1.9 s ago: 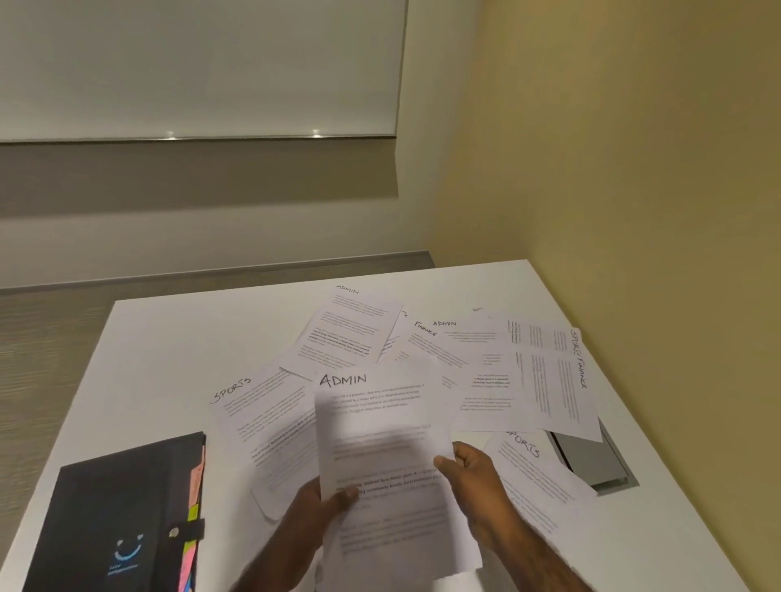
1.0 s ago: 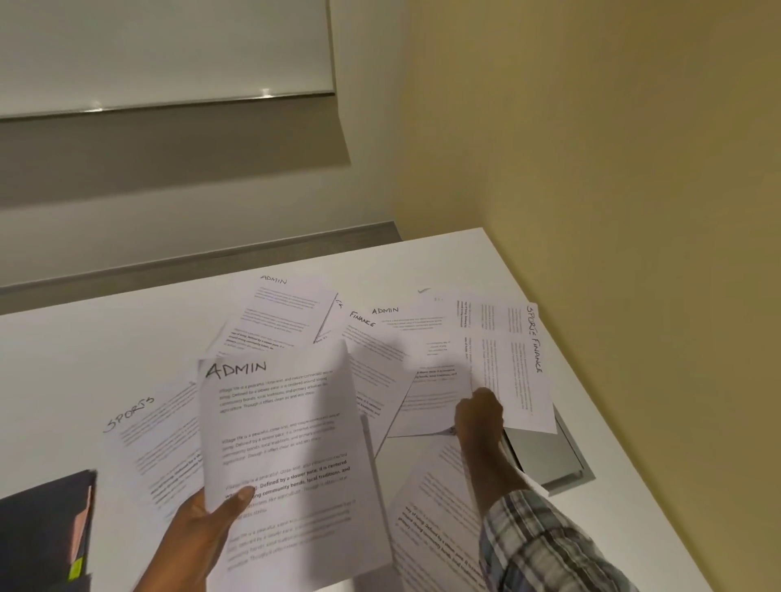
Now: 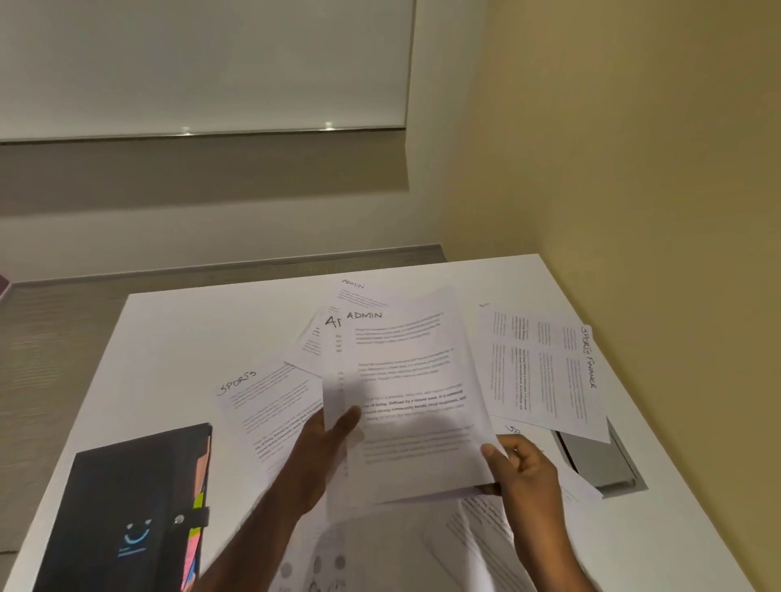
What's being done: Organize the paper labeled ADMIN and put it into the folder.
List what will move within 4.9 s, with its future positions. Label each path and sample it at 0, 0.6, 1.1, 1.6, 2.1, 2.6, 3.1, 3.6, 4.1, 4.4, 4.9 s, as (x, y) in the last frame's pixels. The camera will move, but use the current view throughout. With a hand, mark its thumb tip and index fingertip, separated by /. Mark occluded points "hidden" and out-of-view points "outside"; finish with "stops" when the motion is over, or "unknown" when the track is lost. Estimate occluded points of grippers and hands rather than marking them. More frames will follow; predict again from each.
stack of ADMIN papers: (397, 421) (430, 427) (481, 431) (478, 423) (429, 424) (357, 470) (324, 500) (345, 503) (353, 539) (355, 544) (347, 543)
ADMIN sheet: (412, 397) (433, 425) (482, 434) (479, 426) (430, 426) hidden hidden hidden hidden hidden hidden
ADMIN sheet: (342, 305) (342, 305) (342, 305) (353, 329) (291, 302) (343, 468) (323, 502) hidden hidden hidden hidden
left hand: (362, 407)/(369, 400) (387, 401)/(394, 410) (339, 362)/(299, 357) (298, 355)/(295, 355) (218, 345)/(221, 338) (256, 518)/(255, 530) (266, 483)/(284, 458) (291, 511)/(288, 489) (305, 537)/(305, 516) (293, 543)/(299, 530) (296, 547)/(298, 529)
right hand: (488, 452)/(481, 450) (469, 422)/(466, 407) (510, 429)/(511, 414) (502, 423)/(510, 423) (465, 431)/(465, 416) (397, 472)/(393, 454) (421, 463)/(382, 483) (389, 501)/(391, 478) (409, 529)/(400, 508) (411, 538)/(401, 522) (401, 540)/(395, 542)

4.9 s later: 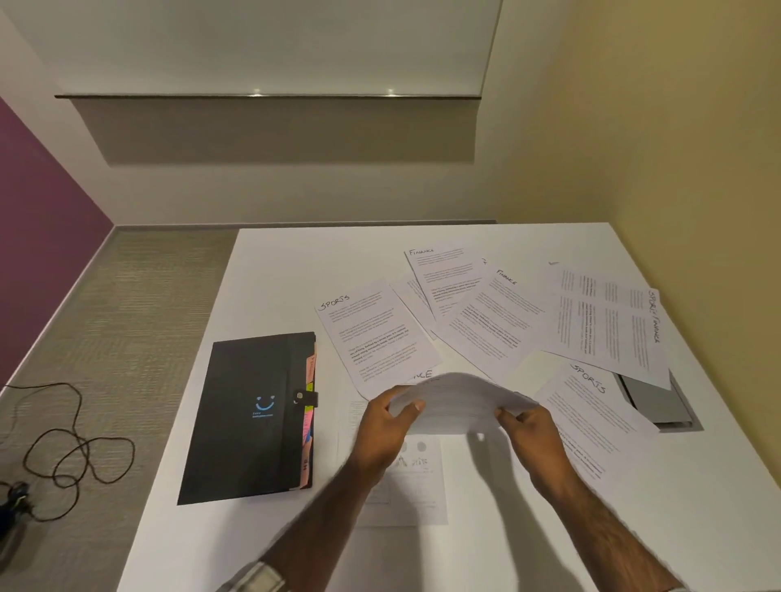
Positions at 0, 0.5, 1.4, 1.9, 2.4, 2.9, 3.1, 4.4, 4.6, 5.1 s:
stack of ADMIN papers: (456, 404) (421, 395) (393, 405) (388, 413) (391, 413) (380, 400) (377, 398) (359, 344) (328, 354) (290, 384)
left hand: (421, 398)/(422, 386) (379, 378)/(382, 369) (312, 458)/(265, 423) (305, 442)/(277, 426) (309, 413)/(283, 385) (304, 404)/(283, 386) (306, 400)/(283, 384) (276, 367)/(272, 370) (267, 363)/(265, 367) (267, 362)/(265, 367)
right hand: (497, 410)/(492, 412) (472, 414)/(462, 409) (436, 425)/(430, 418) (426, 437)/(421, 428) (431, 435)/(425, 426) (416, 423)/(410, 412) (417, 422)/(410, 412) (391, 378)/(388, 373) (364, 376)/(357, 374) (313, 383)/(309, 390)

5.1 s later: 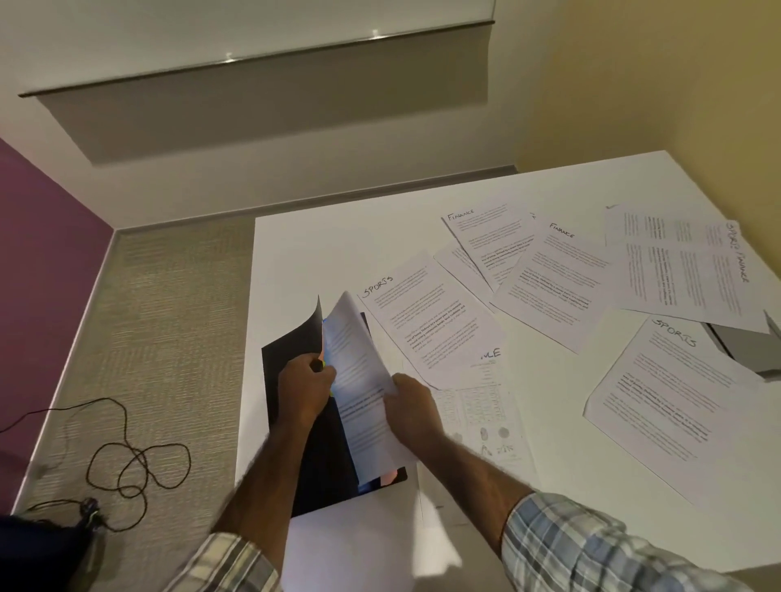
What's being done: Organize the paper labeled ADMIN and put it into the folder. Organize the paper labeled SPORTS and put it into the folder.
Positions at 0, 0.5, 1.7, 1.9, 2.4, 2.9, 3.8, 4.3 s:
SPORTS sheet: (675, 405) (675, 405) (675, 405) (675, 405) (675, 405) (677, 402) (657, 406) (661, 411)
left hand: (329, 369)/(328, 375) (339, 367)/(335, 380) (445, 411)/(425, 377) (497, 393)/(470, 349) (645, 406)/(617, 363) (664, 456)/(620, 404) (693, 480)/(637, 427) (660, 449)/(631, 429)
right hand: (388, 386)/(383, 394) (358, 418)/(355, 417) (536, 458)/(567, 416) (606, 447)/(626, 399) (750, 422)/(775, 387) (740, 423)/(771, 384) (711, 408)/(733, 372) (719, 430)/(714, 394)

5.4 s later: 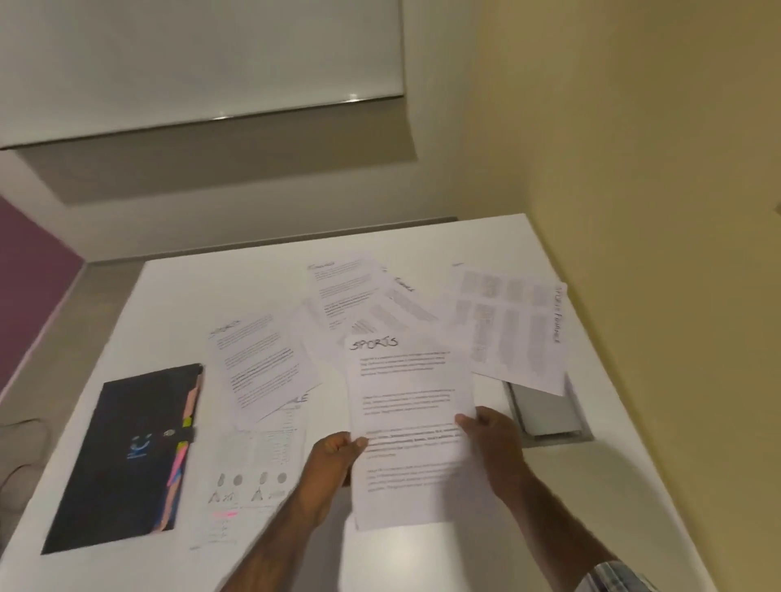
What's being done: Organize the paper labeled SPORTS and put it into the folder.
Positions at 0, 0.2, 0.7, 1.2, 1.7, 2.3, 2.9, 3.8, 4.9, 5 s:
SPORTS sheet: (412, 430) (400, 423) (399, 417) (379, 411) (362, 380) (348, 368) (378, 367) (409, 388) (338, 379) (337, 377)
SPORTS sheet: (262, 363) (262, 363) (262, 363) (270, 356) (264, 358) (283, 372) hidden hidden hidden hidden
FINANCE sheet: (508, 342) (508, 342) (508, 342) (508, 342) (508, 342) (508, 342) (508, 342) (508, 342) (479, 353) (476, 359)
left hand: (367, 440)/(369, 455) (347, 439)/(340, 455) (269, 429)/(260, 429) (269, 387)/(222, 380) (224, 388)/(227, 389) (262, 411)/(268, 391) (327, 385)/(329, 365) (374, 409)/(375, 406) (332, 375)/(317, 363) (343, 385)/(323, 379)
right hand: (454, 421)/(464, 435) (442, 417)/(447, 429) (431, 405)/(432, 417) (416, 413)/(415, 415) (399, 374)/(394, 378) (386, 360)/(381, 345) (405, 372)/(408, 346) (445, 396)/(437, 393) (423, 441)/(438, 402) (422, 455)/(433, 424)

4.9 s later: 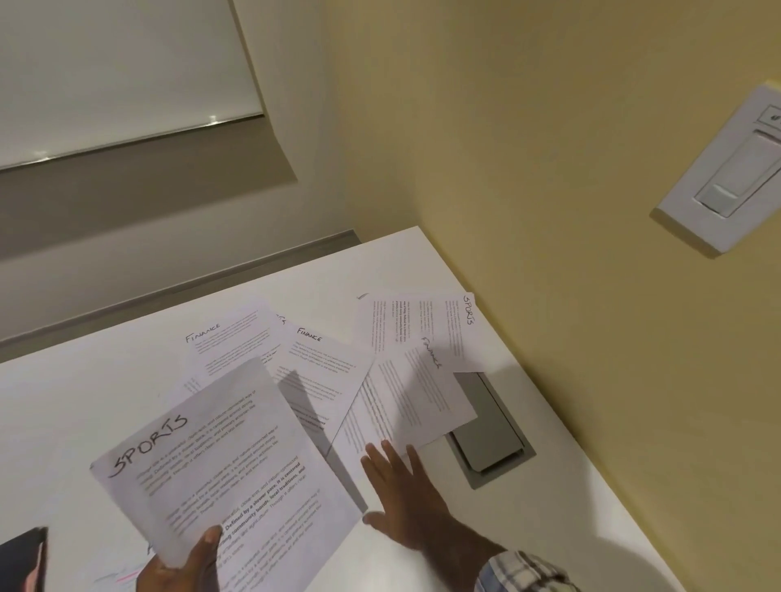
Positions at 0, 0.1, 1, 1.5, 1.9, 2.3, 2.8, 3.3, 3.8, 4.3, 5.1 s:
SPORTS sheet: (238, 494) (235, 494) (230, 489) (229, 477) (246, 483) (243, 507) (320, 553) (275, 508) (289, 497) (296, 483) (290, 469)
SPORTS sheet: (419, 325) (419, 325) (419, 325) (408, 340) (404, 340) (390, 343) (258, 475) (263, 569) (279, 511) hidden hidden
FINANCE sheet: (400, 409) (401, 421) (404, 465) (394, 540) stops
FINANCE sheet: (315, 378) (315, 378) (333, 464) (246, 521) stops
left hand: (222, 512)/(198, 496) (240, 519)/(213, 513) (226, 504)/(201, 514) (208, 508)/(190, 505) (231, 516)/(206, 508) (214, 536)/(198, 529) (244, 512)/(255, 504) (226, 507)/(213, 550) (155, 511)/(228, 470) (245, 510)/(247, 477) (197, 446)/(214, 459)
right hand: (364, 527)/(371, 468) (366, 547)/(371, 498) (349, 439)/(366, 416) (353, 379)/(372, 345) (371, 394)/(369, 367) (358, 384)/(351, 381) (342, 502)/(353, 513) (372, 505)/(382, 512) (407, 487)/(395, 490) (348, 461)/(327, 436) (326, 439)/(329, 447)

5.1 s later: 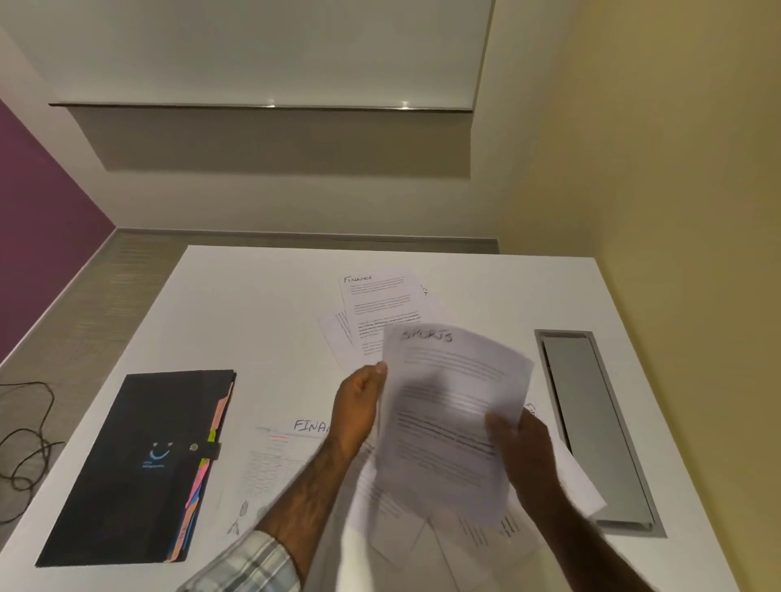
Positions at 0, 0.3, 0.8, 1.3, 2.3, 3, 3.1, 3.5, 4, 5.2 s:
SPORTS sheet: (449, 421) (487, 416) (494, 421) (488, 411) (496, 447) (479, 521) (479, 520) (501, 478) (497, 507) (505, 478)
SPORTS sheet: (339, 332) (339, 332) (349, 334) (343, 329) (314, 397) (480, 528) (481, 531) hidden hidden hidden
FINANCE sheet: (384, 311) (384, 311) (384, 311) (377, 314) (420, 317) stops
left hand: (385, 366)/(392, 383) (362, 360)/(346, 354) (347, 328)/(330, 312) (318, 324)/(322, 322) (237, 453)/(230, 439) (415, 471)/(428, 489) (432, 471)/(444, 465) (464, 484)/(465, 465) (454, 499)/(457, 473) (456, 466)/(459, 451)
right hand: (488, 412)/(485, 420) (526, 413)/(529, 406) (528, 433)/(535, 429) (527, 415)/(528, 411) (540, 449)/(537, 431) (540, 480)/(524, 445) (545, 472)/(525, 449) (551, 476)/(546, 457) (553, 505)/(536, 478) (555, 489)/(543, 462)

